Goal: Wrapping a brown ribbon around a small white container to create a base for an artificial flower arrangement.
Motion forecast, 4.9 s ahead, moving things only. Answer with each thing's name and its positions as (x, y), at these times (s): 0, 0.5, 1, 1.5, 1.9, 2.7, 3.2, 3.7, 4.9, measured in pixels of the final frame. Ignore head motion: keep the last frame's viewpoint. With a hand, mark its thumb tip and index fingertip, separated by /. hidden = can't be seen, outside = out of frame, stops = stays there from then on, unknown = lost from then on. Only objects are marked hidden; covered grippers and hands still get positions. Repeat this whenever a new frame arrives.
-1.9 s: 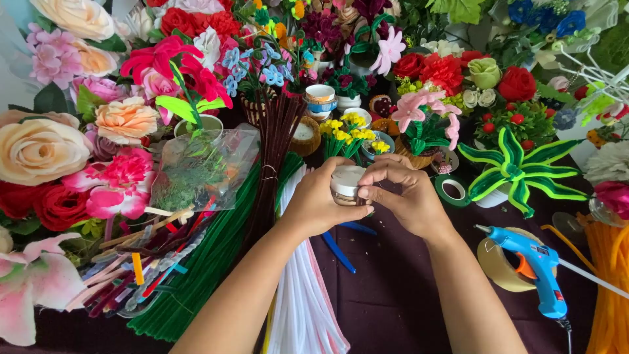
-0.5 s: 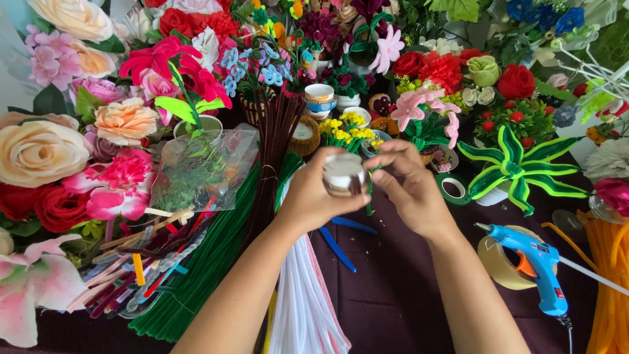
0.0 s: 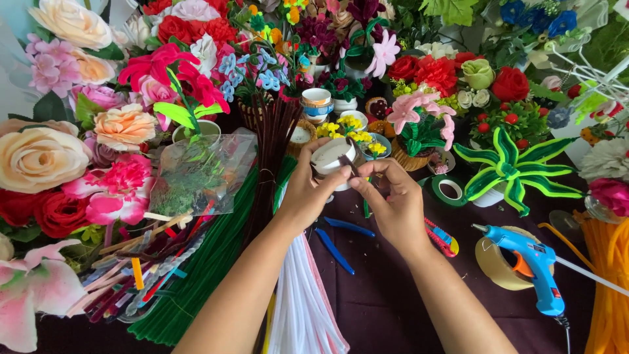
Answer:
left hand: (351, 168)/(332, 141) (353, 173)/(328, 136) (355, 175)/(336, 141) (352, 174)/(334, 142) (356, 180)/(340, 144) (348, 181)/(339, 148) (349, 182)/(340, 150) (346, 179)/(339, 145) (346, 177)/(326, 133)
right hand: (350, 182)/(359, 174) (351, 178)/(360, 176) (354, 178)/(363, 172) (355, 177)/(362, 174) (356, 179)/(359, 177) (356, 181)/(357, 186) (356, 180)/(357, 186) (355, 182)/(361, 181) (362, 180)/(370, 175)

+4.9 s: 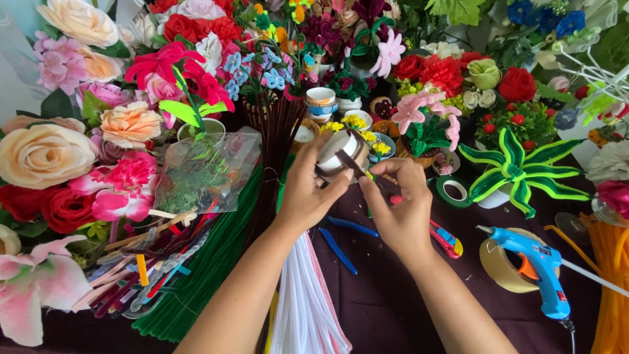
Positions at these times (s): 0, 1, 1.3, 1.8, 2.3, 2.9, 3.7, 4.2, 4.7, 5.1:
small white container: (342, 155) (297, 128) (303, 138) (306, 142) (310, 141) (327, 153) (333, 153) (331, 154) stops
long brown pipe cleaner: hidden hidden hidden (292, 286) (568, 150) (392, 141) (345, 168) (349, 172) (346, 173) (336, 168)
left hand: (349, 175)/(329, 132) (285, 121)/(292, 124) (299, 137)/(302, 131) (301, 144)/(308, 127) (302, 147)/(303, 118) (304, 136)/(328, 144) (347, 177)/(330, 128) (351, 174)/(330, 129) (346, 166)/(328, 131) (336, 153)/(326, 132)
right hand: (366, 179)/(374, 173) (308, 233)/(307, 237) (268, 247)/(276, 259) (303, 303)/(295, 293) (502, 197)/(501, 196) (408, 152)/(395, 140) (356, 175)/(350, 166) (351, 175)/(348, 168) (346, 178)/(350, 165) (348, 177)/(343, 168)

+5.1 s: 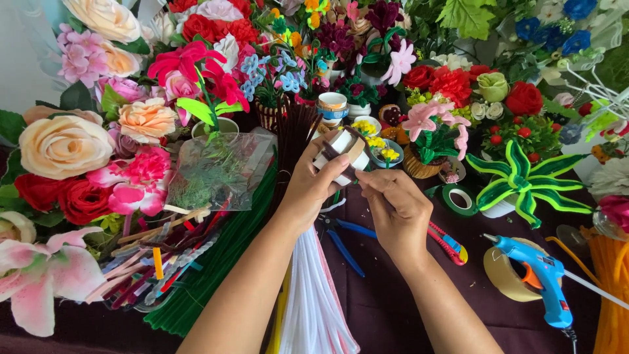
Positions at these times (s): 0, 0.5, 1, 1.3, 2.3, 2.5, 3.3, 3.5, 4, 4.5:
long brown pipe cleaner: (351, 172) (352, 168) (354, 173) (360, 178) (360, 169) (365, 168) (371, 165) (370, 165) (369, 167) (373, 161)
left hand: (352, 157)/(341, 136) (360, 174)/(347, 134) (367, 182)/(357, 143) (372, 185)/(351, 138) (368, 170)/(327, 118) (371, 169)/(328, 117) (368, 166)/(328, 117) (368, 166)/(328, 117) (367, 168)/(330, 119) (364, 168)/(323, 128)
right hand: (363, 181)/(359, 172) (375, 168)/(361, 162) (361, 170)/(349, 160) (364, 179)/(357, 169) (371, 179)/(372, 167) (385, 173)/(382, 160) (393, 173)/(380, 163) (395, 174)/(379, 161) (397, 176)/(377, 165) (391, 173)/(386, 169)

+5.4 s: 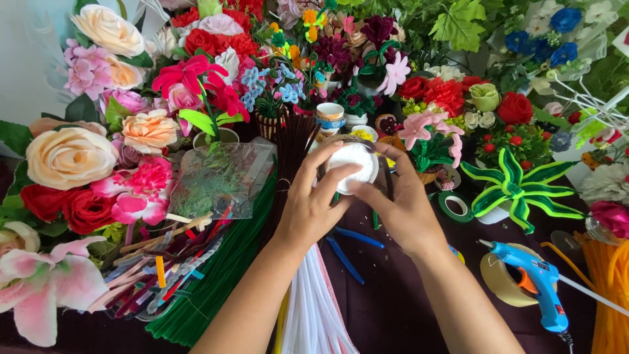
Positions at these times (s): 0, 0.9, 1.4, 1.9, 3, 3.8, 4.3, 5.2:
small white container: (352, 167) (346, 159) (345, 159) (342, 156) (341, 157) (339, 155) (337, 156) (342, 159)
long brown pipe cleaner: (383, 172) (369, 161) (365, 165) (358, 163) (356, 164) (348, 160) (348, 161) (348, 165)
left hand: (357, 183)/(360, 165) (367, 185)/(353, 162) (368, 184)/(353, 160) (362, 177)/(351, 153) (363, 176)/(348, 155) (352, 170)/(338, 152) stops
right hand: (359, 180)/(372, 144) (380, 161)/(378, 148) (379, 165)/(369, 156) (373, 167)/(363, 158) (382, 157)/(362, 152) (366, 171)/(358, 168) (362, 172)/(360, 166) (357, 179)/(359, 184)

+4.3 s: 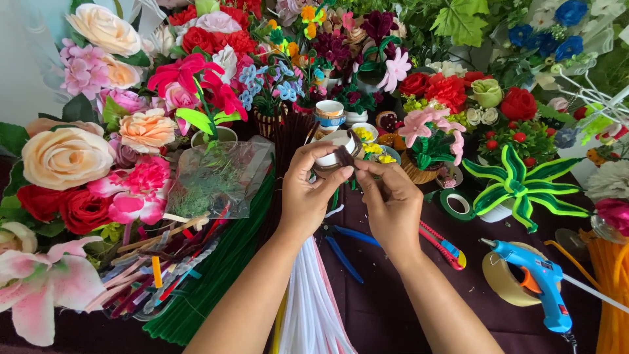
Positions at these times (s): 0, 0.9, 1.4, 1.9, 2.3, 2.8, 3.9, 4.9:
small white container: (335, 153) (341, 157) (356, 155) (355, 157) (357, 158) (356, 159) (351, 164) (334, 165)
long brown pipe cleaner: (347, 158) (347, 163) (349, 171) (350, 175) (350, 175) (350, 176) (346, 179) (344, 176)
left hand: (351, 168)/(338, 150) (348, 164)/(339, 151) (341, 161)/(337, 158) (339, 163)/(337, 166) (336, 164)/(336, 164) (335, 165)/(334, 160) (334, 164)/(334, 164) (353, 173)/(333, 133)
right hand: (361, 170)/(359, 164) (357, 177)/(359, 182) (365, 180)/(367, 182) (366, 182)/(368, 183) (365, 181)/(366, 183) (366, 181)/(366, 184) (361, 183)/(363, 185) (357, 185)/(359, 178)

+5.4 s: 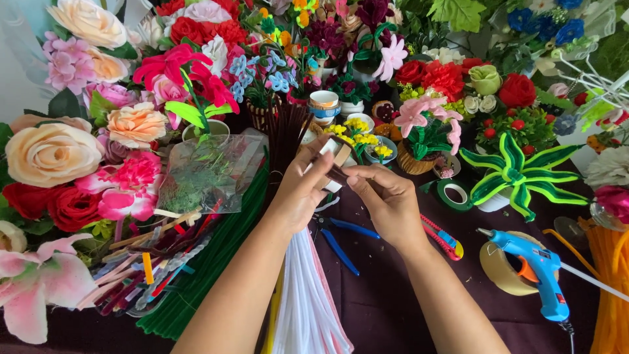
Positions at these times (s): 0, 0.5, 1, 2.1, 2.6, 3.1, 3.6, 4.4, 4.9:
small white container: (327, 160) (331, 164) (308, 155) (317, 156) (322, 156) (322, 156) (299, 147) (324, 154) (329, 159)
long brown pipe cleaner: (335, 173) (333, 173) (319, 156) (347, 153) (350, 157) (350, 158) (301, 151) (318, 167) (336, 170)
blue-handled cutting pliers: (339, 234) (339, 234) (339, 234) (349, 195) (355, 196) (354, 196) (346, 204) (339, 241) (339, 241)
left hand: (332, 155)/(333, 139) (343, 169)/(334, 147) (326, 150)/(311, 139) (335, 156)/(316, 138) (340, 159)/(319, 138) (341, 162)/(319, 139) (309, 145)/(298, 133) (341, 165)/(321, 135) (339, 169)/(327, 141)
right hand: (349, 176)/(342, 168) (350, 176)/(343, 170) (358, 190)/(354, 190) (351, 197)/(338, 191) (358, 190)/(338, 204) (357, 192)/(338, 204) (335, 216)/(350, 202) (350, 163)/(343, 165) (353, 166)/(346, 169)

